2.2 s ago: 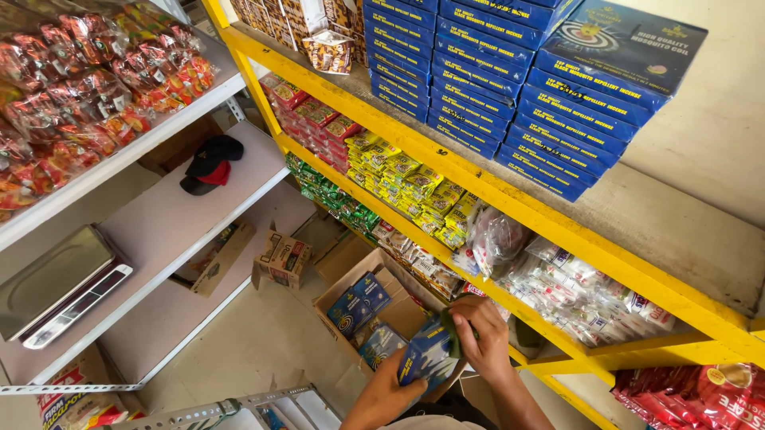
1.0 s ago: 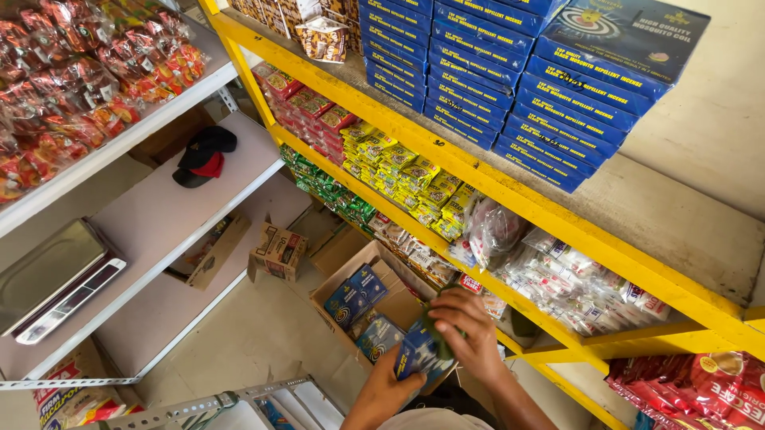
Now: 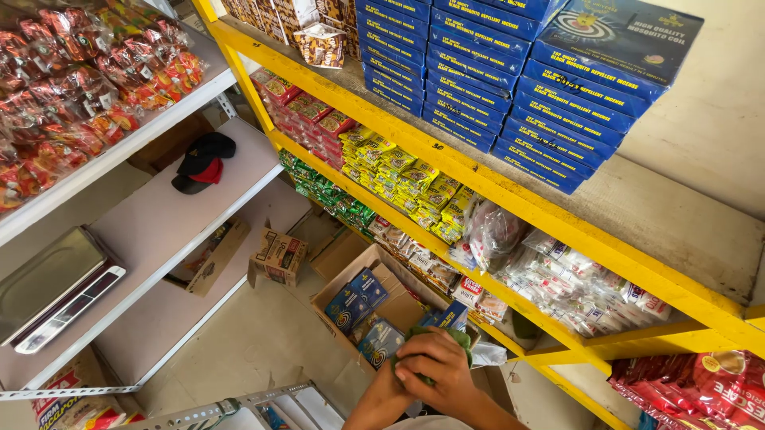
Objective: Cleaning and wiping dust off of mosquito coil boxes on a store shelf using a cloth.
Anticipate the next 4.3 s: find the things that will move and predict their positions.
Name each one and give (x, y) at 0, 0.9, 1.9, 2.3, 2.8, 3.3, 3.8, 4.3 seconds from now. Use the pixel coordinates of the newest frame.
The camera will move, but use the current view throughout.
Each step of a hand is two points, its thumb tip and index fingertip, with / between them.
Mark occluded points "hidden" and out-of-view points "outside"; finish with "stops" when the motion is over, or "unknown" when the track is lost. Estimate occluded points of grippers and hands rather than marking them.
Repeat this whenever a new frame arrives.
blue mosquito coil box: (435, 334) (429, 347) (429, 366) (447, 347) (437, 356) (428, 354) (433, 349) (426, 349)
green cloth: (440, 346) (424, 345) (466, 337) (437, 354) (434, 355) (453, 328) (429, 345) (469, 318)
left hand: (425, 383)/(427, 353) (424, 387)/(427, 344) (423, 403)/(436, 347) (432, 383)/(433, 345) (429, 389)/(437, 351) (419, 384)/(424, 348) (422, 384)/(427, 341) (416, 384)/(421, 338)
right hand: (398, 370)/(404, 370) (411, 356)/(415, 353) (448, 329)/(454, 321) (406, 368)/(416, 358) (431, 365)/(432, 346) (449, 321)/(449, 320) (410, 357)/(418, 344) (467, 301)/(466, 293)

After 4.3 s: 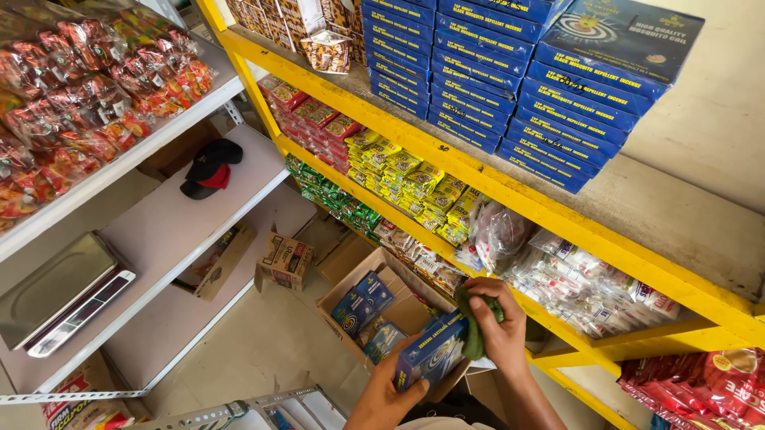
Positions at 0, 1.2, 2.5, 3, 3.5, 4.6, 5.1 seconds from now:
blue mosquito coil box: (433, 351) (430, 357) (395, 322) (405, 347) (419, 326) (421, 367) (410, 349)
green cloth: (475, 320) (440, 339) (418, 304) (411, 304) (394, 354) (425, 310) (434, 317)
left hand: (423, 386)/(428, 341) (426, 389)/(431, 356) (395, 361)/(404, 323) (364, 356)/(404, 320) (370, 358)/(403, 338) (370, 350)/(407, 329) (365, 349)/(397, 318)
right hand: (471, 303)/(471, 295) (428, 343)/(432, 334) (429, 302)/(424, 273) (406, 314)/(404, 280) (394, 366)/(383, 335) (398, 353)/(393, 313) (426, 331)/(432, 286)

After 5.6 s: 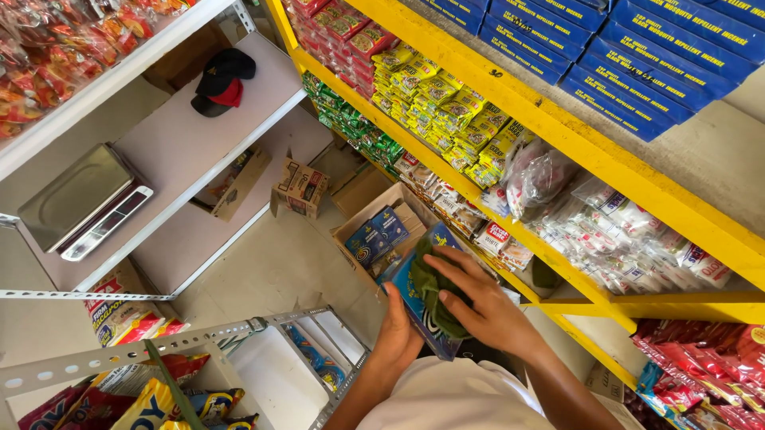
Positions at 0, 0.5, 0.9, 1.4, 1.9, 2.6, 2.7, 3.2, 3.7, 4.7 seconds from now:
blue mosquito coil box: (430, 291) (444, 271) (436, 288) (432, 282) (458, 292) (440, 296) (434, 301) (445, 303) (452, 296) (441, 317)
green cloth: (438, 288) (426, 298) (451, 256) (434, 278) (431, 277) (439, 287) (453, 277) (440, 301) (431, 314) (467, 276)
left hand: (388, 285)/(420, 258) (399, 282)/(431, 262) (404, 285)/(420, 252) (405, 285)/(422, 252) (415, 305)/(442, 292) (437, 333)/(443, 307) (429, 334)/(438, 275) (437, 340)/(445, 292) (443, 337)/(447, 301) (435, 348)/(450, 297)
right hand: (445, 296)/(427, 260) (420, 299)/(417, 258) (453, 241)/(450, 215) (446, 242)/(446, 227) (420, 284)/(425, 277) (426, 304)/(424, 288) (438, 283)/(440, 269) (418, 326)/(417, 313) (424, 327)/(419, 306) (451, 297)/(455, 262)

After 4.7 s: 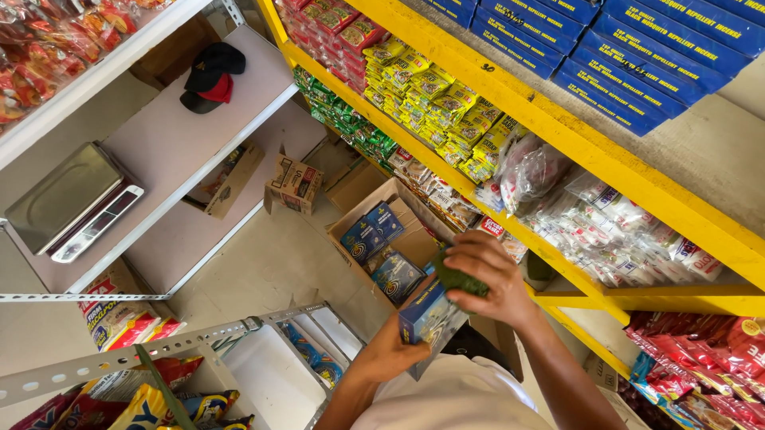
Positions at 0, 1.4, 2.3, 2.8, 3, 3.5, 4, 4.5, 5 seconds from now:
blue mosquito coil box: (434, 317) (433, 294) (447, 286) (432, 289) (436, 284) (439, 305) (461, 284) (448, 290) (468, 288)
green cloth: (458, 275) (455, 284) (437, 299) (461, 273) (474, 269) (481, 289) (437, 322) (491, 267) (442, 304)
left hand: (428, 348)/(442, 296) (429, 321)/(433, 291) (436, 320)/(434, 295) (427, 317)/(431, 287) (427, 318)/(431, 275) (439, 343)/(447, 283) (439, 333)/(451, 277) (434, 322)/(450, 274) (431, 330)/(446, 308)
right hand: (443, 296)/(445, 262) (447, 287)/(449, 265) (428, 298)/(432, 286) (454, 258)/(453, 251) (475, 240)/(470, 235) (460, 276)/(470, 263) (456, 281)/(461, 269) (486, 253)/(484, 244) (417, 317)/(438, 293)

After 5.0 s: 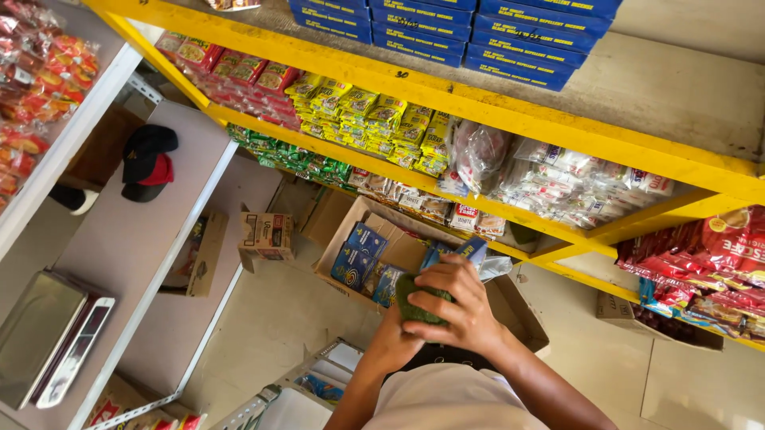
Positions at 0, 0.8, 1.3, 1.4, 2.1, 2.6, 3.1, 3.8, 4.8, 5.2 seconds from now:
blue mosquito coil box: (446, 277) (438, 286) (437, 300) (451, 293) (428, 288) (406, 288) (421, 291) (397, 281) (398, 279) (399, 268)
green cloth: (420, 303) (425, 299) (453, 289) (437, 307) (408, 308) (438, 263) (395, 312) (443, 264) (402, 243) (386, 266)
left hand: (426, 329)/(433, 304) (431, 325)/(429, 284) (437, 332)/(440, 282) (448, 328)/(442, 285) (429, 335)/(415, 292) (409, 334)/(400, 285) (422, 345)/(423, 332) (412, 326)/(400, 287) (343, 306)/(379, 264) (346, 303)/(378, 263)
right hand: (401, 325)/(412, 296) (414, 320)/(418, 286) (447, 287)/(443, 273) (431, 318)/(429, 302) (402, 320)/(399, 303) (441, 234)/(430, 221) (386, 332)/(383, 312) (441, 240)/(427, 220) (401, 245)/(395, 218) (385, 273)/(372, 242)

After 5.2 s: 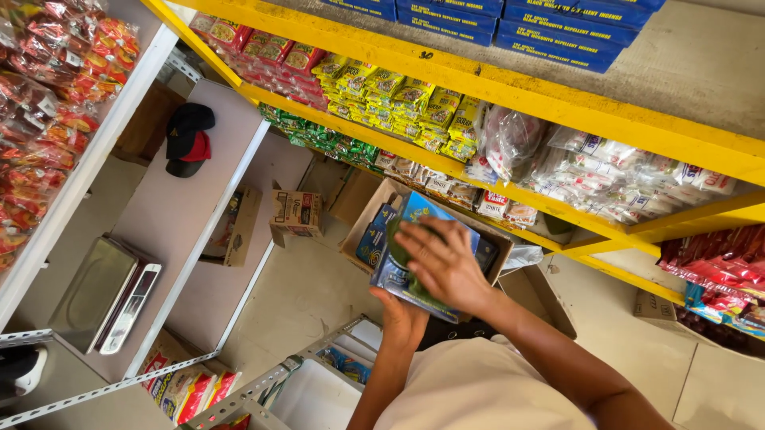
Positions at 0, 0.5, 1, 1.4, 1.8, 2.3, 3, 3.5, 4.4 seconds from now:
blue mosquito coil box: (422, 257) (413, 249) (412, 242) (454, 202) (425, 234) (448, 268) (450, 267) (444, 290) (445, 291)
green cloth: (408, 257) (401, 282) (440, 274) (509, 240) (484, 273) (475, 245) (419, 279) (434, 252) (471, 245)
left hand: (368, 290)/(401, 250) (350, 276)/(392, 249) (387, 267)/(388, 228) (422, 273)/(387, 236) (419, 276)/(396, 249) (451, 310)/(434, 266) (446, 320)/(435, 286) (442, 325)/(435, 275) (454, 330)/(446, 272)
right hand: (406, 264)/(394, 232) (389, 330)/(387, 265) (441, 299)/(430, 240) (510, 219)/(498, 218) (483, 248)/(469, 251) (458, 255)/(462, 217) (418, 303)/(416, 288) (428, 268)/(430, 258) (451, 247)/(453, 230)

